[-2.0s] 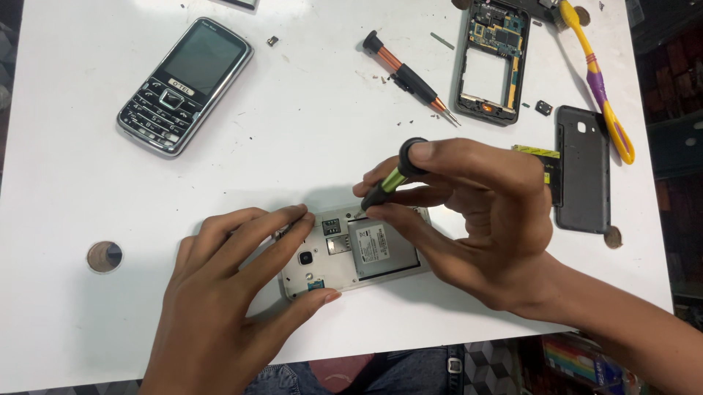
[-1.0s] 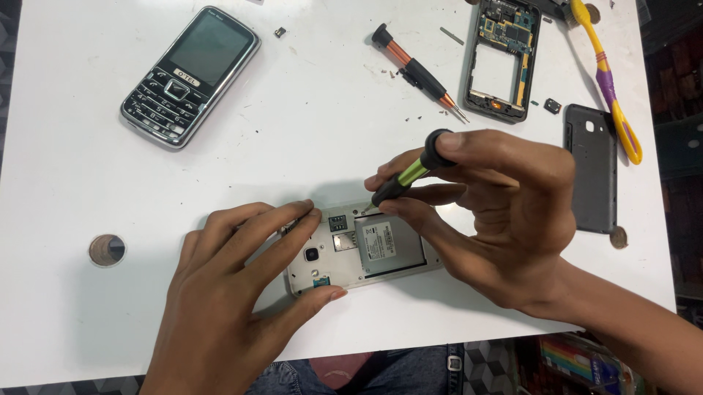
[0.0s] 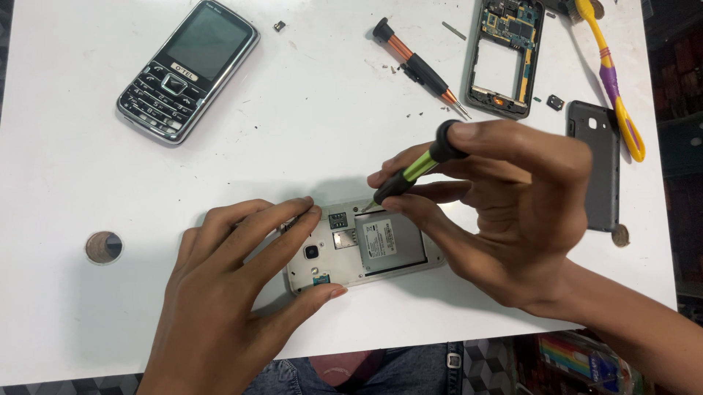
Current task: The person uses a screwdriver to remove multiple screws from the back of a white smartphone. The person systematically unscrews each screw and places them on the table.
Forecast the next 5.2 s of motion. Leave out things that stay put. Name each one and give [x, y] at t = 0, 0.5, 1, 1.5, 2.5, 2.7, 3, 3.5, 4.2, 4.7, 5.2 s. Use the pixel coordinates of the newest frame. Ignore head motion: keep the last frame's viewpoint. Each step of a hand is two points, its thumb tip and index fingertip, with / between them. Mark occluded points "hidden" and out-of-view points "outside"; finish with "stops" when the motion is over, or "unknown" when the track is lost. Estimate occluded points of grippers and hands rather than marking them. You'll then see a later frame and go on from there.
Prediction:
green and black screwdriver: [418, 167] [417, 168] [416, 170] [414, 167] [420, 163] [417, 166] [417, 174] [404, 175] [417, 168] stops
right hand: [400, 199]/[465, 132] [396, 199]/[461, 131] [398, 203]/[457, 138] [380, 199]/[447, 130] [392, 194]/[457, 127] [394, 195]/[462, 129] [383, 206]/[457, 133] [391, 209]/[439, 145] [389, 201]/[448, 126] [389, 200]/[447, 120] [396, 202]/[453, 128]

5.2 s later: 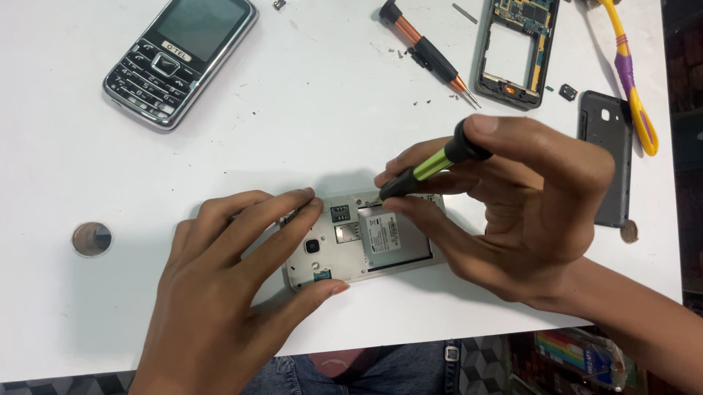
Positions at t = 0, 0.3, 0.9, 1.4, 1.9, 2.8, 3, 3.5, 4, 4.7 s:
green and black screwdriver: [431, 166] [459, 162] [376, 263] [354, 252] [354, 261] [358, 262] [360, 258] [409, 248] [461, 238] [443, 304]
right hand: [403, 196]/[474, 118] [432, 181]/[465, 106] [364, 224]/[342, 170] [382, 215]/[324, 149] [380, 220]/[316, 139] [380, 219]/[318, 151] [387, 214]/[315, 151] [424, 259]/[464, 274] [357, 334]/[435, 289] [397, 345]/[436, 259]

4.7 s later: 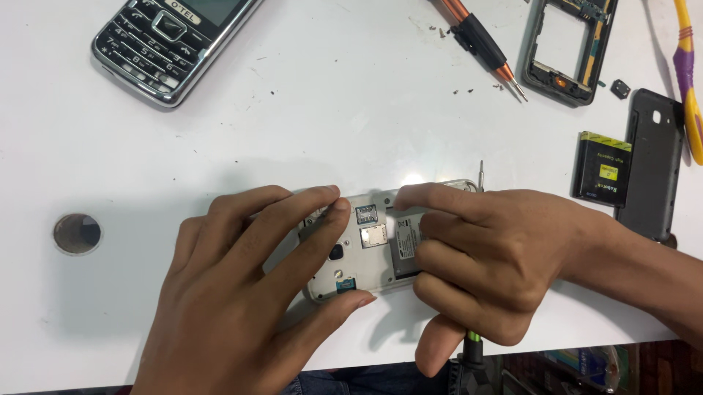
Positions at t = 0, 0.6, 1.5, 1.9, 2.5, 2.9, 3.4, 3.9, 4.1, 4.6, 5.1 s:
green and black screwdriver: [473, 332] [455, 333] [491, 264] [439, 278] [435, 277] [416, 290] [399, 288] [524, 136] [551, 120] [538, 124] [524, 126]
left hand: [364, 304]/[339, 218] [365, 306]/[338, 218] [367, 310]/[343, 222] [363, 309]/[340, 219] [361, 309]/[337, 219] [359, 309]/[338, 220] [361, 309]/[340, 220] [366, 317]/[341, 224] [361, 297]/[353, 205] [387, 190]/[365, 173] [373, 197]/[342, 177]
right hand: [420, 375]/[467, 279] [412, 367]/[451, 255] [438, 233]/[429, 187] [409, 235]/[411, 206] [409, 247]/[408, 211] [408, 244]/[404, 214] [415, 233]/[408, 209] [508, 204]/[529, 69] [487, 180]/[620, 73] [462, 175]/[666, 61] [452, 186]/[615, 104]

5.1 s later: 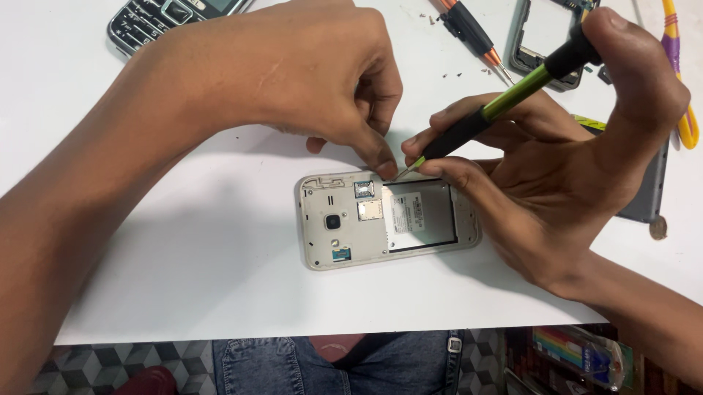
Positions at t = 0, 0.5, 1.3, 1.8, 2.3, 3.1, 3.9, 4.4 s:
green and black screwdriver: [511, 97] [505, 107] [511, 109] [516, 109] [477, 121] [480, 131] [491, 134] [493, 139]
right hand: [447, 162]/[587, 64] [449, 160]/[583, 51] [438, 158]/[565, 45] [438, 166]/[504, 72] [451, 153]/[540, 59] [433, 170]/[514, 76] [439, 174]/[474, 105] [438, 174]/[453, 121]

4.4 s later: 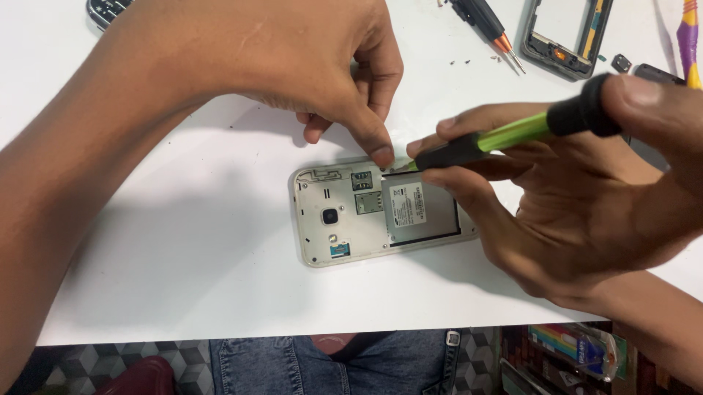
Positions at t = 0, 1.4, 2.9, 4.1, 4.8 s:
green and black screwdriver: [509, 135] [509, 232] [493, 63] [470, 55] [493, 62]
left hand: [378, 161]/[347, 137] [391, 166]/[362, 141] [382, 274]/[367, 185] stops
right hand: [447, 171]/[466, 114] [515, 236]/[478, 190] [455, 103]/outside [438, 104]/outside [459, 99]/outside

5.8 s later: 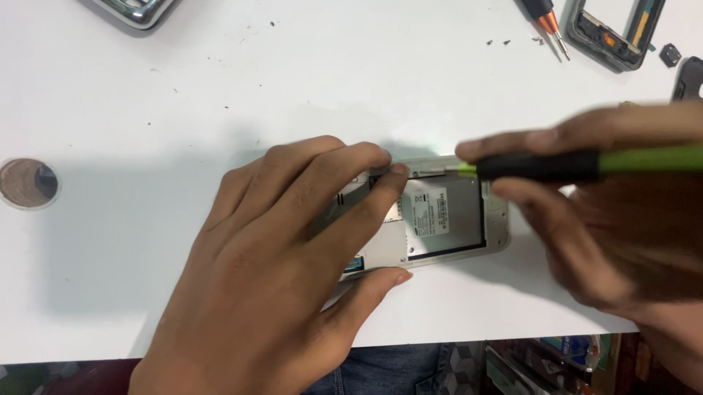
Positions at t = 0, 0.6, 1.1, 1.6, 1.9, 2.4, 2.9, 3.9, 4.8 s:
green and black screwdriver: [615, 163] [610, 231] [596, 215] [600, 200] [597, 198] [598, 193] [601, 193] [583, 40] hidden
left hand: [408, 283]/[389, 188] [403, 285]/[392, 186] [406, 283]/[389, 191] [406, 283]/[387, 191] [406, 283]/[389, 191] [407, 283]/[388, 191] [405, 283]/[389, 191] [420, 306]/[399, 179] [493, 41]/[490, 55]
right hand: [516, 180]/[539, 141] [530, 207]/[493, 200] [517, 230]/[491, 192] [497, 220]/[482, 181] [494, 213]/[494, 174] [481, 204]/[479, 172] [487, 212]/[483, 174] [652, 66]/[595, 56] [606, 57]/[606, 40]

